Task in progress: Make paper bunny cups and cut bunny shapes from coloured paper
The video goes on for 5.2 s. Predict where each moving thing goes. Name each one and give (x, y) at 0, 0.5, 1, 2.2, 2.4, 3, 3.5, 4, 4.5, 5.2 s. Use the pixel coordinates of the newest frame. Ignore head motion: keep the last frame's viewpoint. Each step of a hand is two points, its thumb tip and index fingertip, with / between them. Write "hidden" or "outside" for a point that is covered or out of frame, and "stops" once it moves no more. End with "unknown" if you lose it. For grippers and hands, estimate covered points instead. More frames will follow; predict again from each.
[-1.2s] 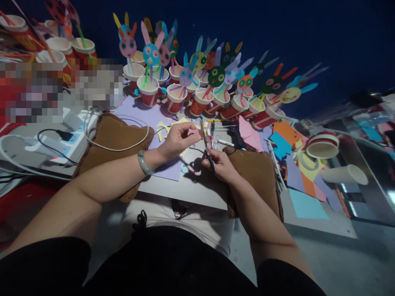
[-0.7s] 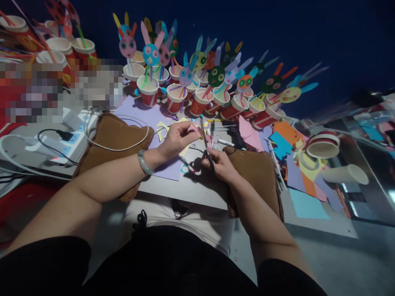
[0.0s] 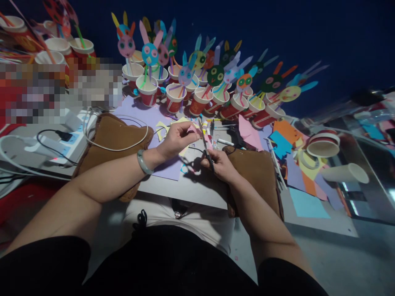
left hand: (200, 136)/(197, 139) (202, 134)/(195, 137) (202, 136)/(196, 138) (201, 137)/(197, 139) (201, 137)/(196, 139) (201, 134)/(190, 138) (202, 136)/(189, 138) (203, 130)/(194, 137) (201, 120)/(193, 131) (206, 132)/(196, 137)

